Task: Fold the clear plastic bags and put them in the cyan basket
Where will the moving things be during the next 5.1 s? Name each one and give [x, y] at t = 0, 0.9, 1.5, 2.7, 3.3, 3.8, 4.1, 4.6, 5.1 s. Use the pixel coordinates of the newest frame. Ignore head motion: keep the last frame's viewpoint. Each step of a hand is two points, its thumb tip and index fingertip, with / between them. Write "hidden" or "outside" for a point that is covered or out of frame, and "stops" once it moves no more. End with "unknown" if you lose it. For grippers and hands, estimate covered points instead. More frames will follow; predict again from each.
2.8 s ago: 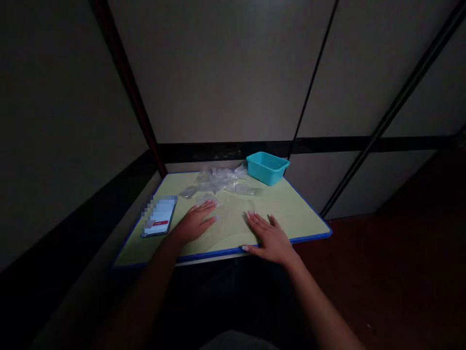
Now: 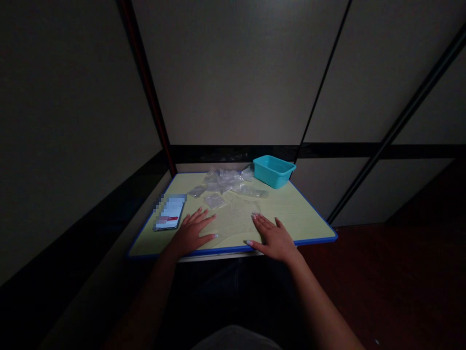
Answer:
left hand: [214, 236]/[215, 217] [214, 236]/[217, 222] [212, 232]/[214, 216] [212, 233]/[215, 219] [213, 234]/[216, 222] [205, 233]/[207, 235] [208, 259]/[211, 238] [207, 253]/[213, 246] [209, 232]/[211, 234]

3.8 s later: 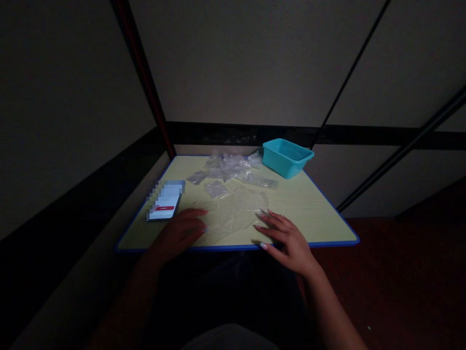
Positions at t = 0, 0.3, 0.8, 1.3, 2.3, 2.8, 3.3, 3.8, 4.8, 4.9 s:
left hand: [203, 229]/[205, 229] [206, 256]/[210, 232] [206, 249]/[213, 241] [208, 226]/[211, 228] [218, 214]/[221, 210] [218, 222]/[223, 214] [221, 236]/[233, 226] [217, 241]/[229, 229] [214, 232]/[225, 218] [214, 231]/[225, 218]
right hand: [263, 245]/[255, 228] [264, 245]/[257, 226] [264, 245]/[257, 226] [264, 244]/[257, 223] [264, 245]/[255, 229] [264, 246]/[256, 224] [263, 245]/[256, 221] [260, 246]/[257, 219] [224, 250]/[226, 222] [228, 249]/[231, 221]

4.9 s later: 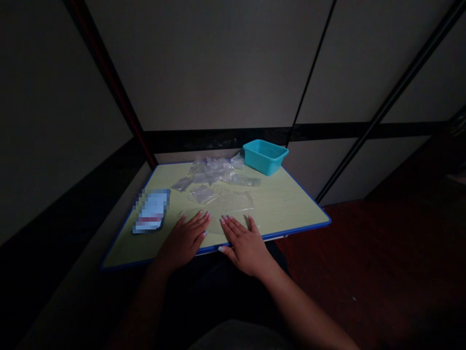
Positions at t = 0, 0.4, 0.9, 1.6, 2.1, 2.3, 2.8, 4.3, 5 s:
left hand: [204, 234]/[214, 220] [204, 234]/[213, 219] [194, 228]/[200, 217] [209, 239]/[211, 220] [207, 214]/[208, 199] [206, 193]/[206, 186] [203, 195]/[200, 188] [213, 194]/[215, 188] [211, 192]/[211, 184]
right hand: [219, 248]/[220, 222] [240, 241]/[241, 217] [225, 251]/[225, 222] [212, 252]/[212, 223] [227, 199]/[227, 189] [228, 188]/[232, 189] [227, 196]/[232, 197] [226, 196]/[228, 192] [226, 188]/[222, 183]

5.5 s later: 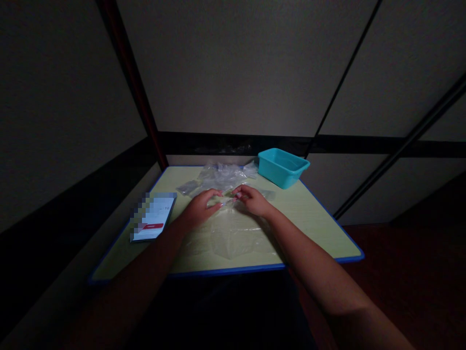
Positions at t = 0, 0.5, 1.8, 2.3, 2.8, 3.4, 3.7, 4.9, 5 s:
clear plastic bag: [233, 227] [233, 228] [233, 234] [234, 234] [230, 233] [226, 233] [227, 232] [232, 232] [232, 233]
left hand: [221, 204]/[222, 198] [222, 202]/[224, 202] [225, 220]/[225, 221] [225, 214]/[232, 203] [228, 224]/[234, 207] [224, 219]/[230, 206] [223, 219]/[230, 205] [223, 209]/[225, 196] [231, 212]/[231, 198]
right hand: [236, 195]/[233, 195] [234, 197]/[234, 198] [245, 209]/[249, 209] [243, 202]/[245, 205] [249, 197]/[243, 194] [230, 227]/[232, 210] [242, 226]/[246, 209] [258, 225]/[259, 210] [258, 225]/[258, 209]

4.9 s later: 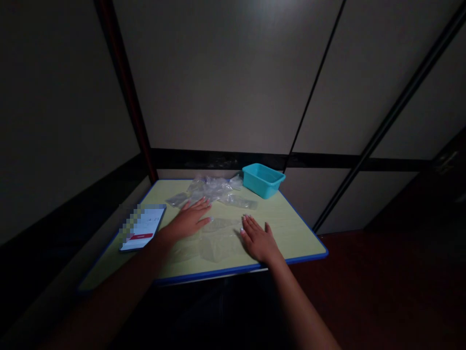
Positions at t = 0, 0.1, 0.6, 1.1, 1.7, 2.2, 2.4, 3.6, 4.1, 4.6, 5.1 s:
left hand: [210, 218]/[212, 207] [217, 220]/[218, 208] [259, 223]/[250, 215] [234, 228]/[228, 217] [216, 236]/[210, 220] unknown
right hand: [241, 231]/[243, 218] [241, 231]/[242, 218] [238, 241]/[240, 219] [236, 240]/[244, 218] [233, 239]/[243, 218] [236, 236]/[244, 218] [238, 233]/[244, 217] [249, 227]/[246, 215] [248, 227]/[245, 215] [240, 234]/[242, 219] [248, 228]/[245, 216]

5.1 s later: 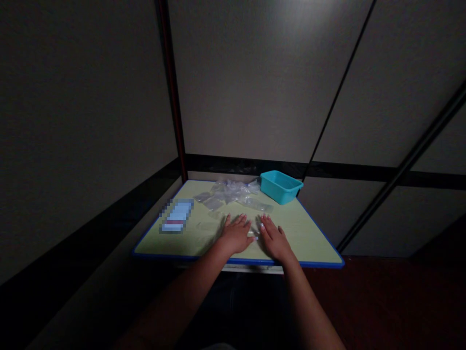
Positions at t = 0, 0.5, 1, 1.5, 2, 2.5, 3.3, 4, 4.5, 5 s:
left hand: [255, 237]/[253, 222] [253, 231]/[253, 219] [253, 232]/[252, 220] [256, 233]/[253, 219] [238, 229]/[234, 216] [219, 223]/[214, 212] [216, 259]/[222, 253] [218, 254]/[227, 244] [219, 246]/[227, 239] [225, 234]/[228, 236]
right hand: [262, 227]/[260, 217] [257, 227]/[255, 219] [261, 225]/[262, 219] [260, 227]/[262, 219] [259, 227]/[261, 220] [260, 227]/[262, 219] [270, 224]/[267, 216] [252, 252]/[253, 229] [260, 243]/[256, 242] [259, 236]/[258, 239]

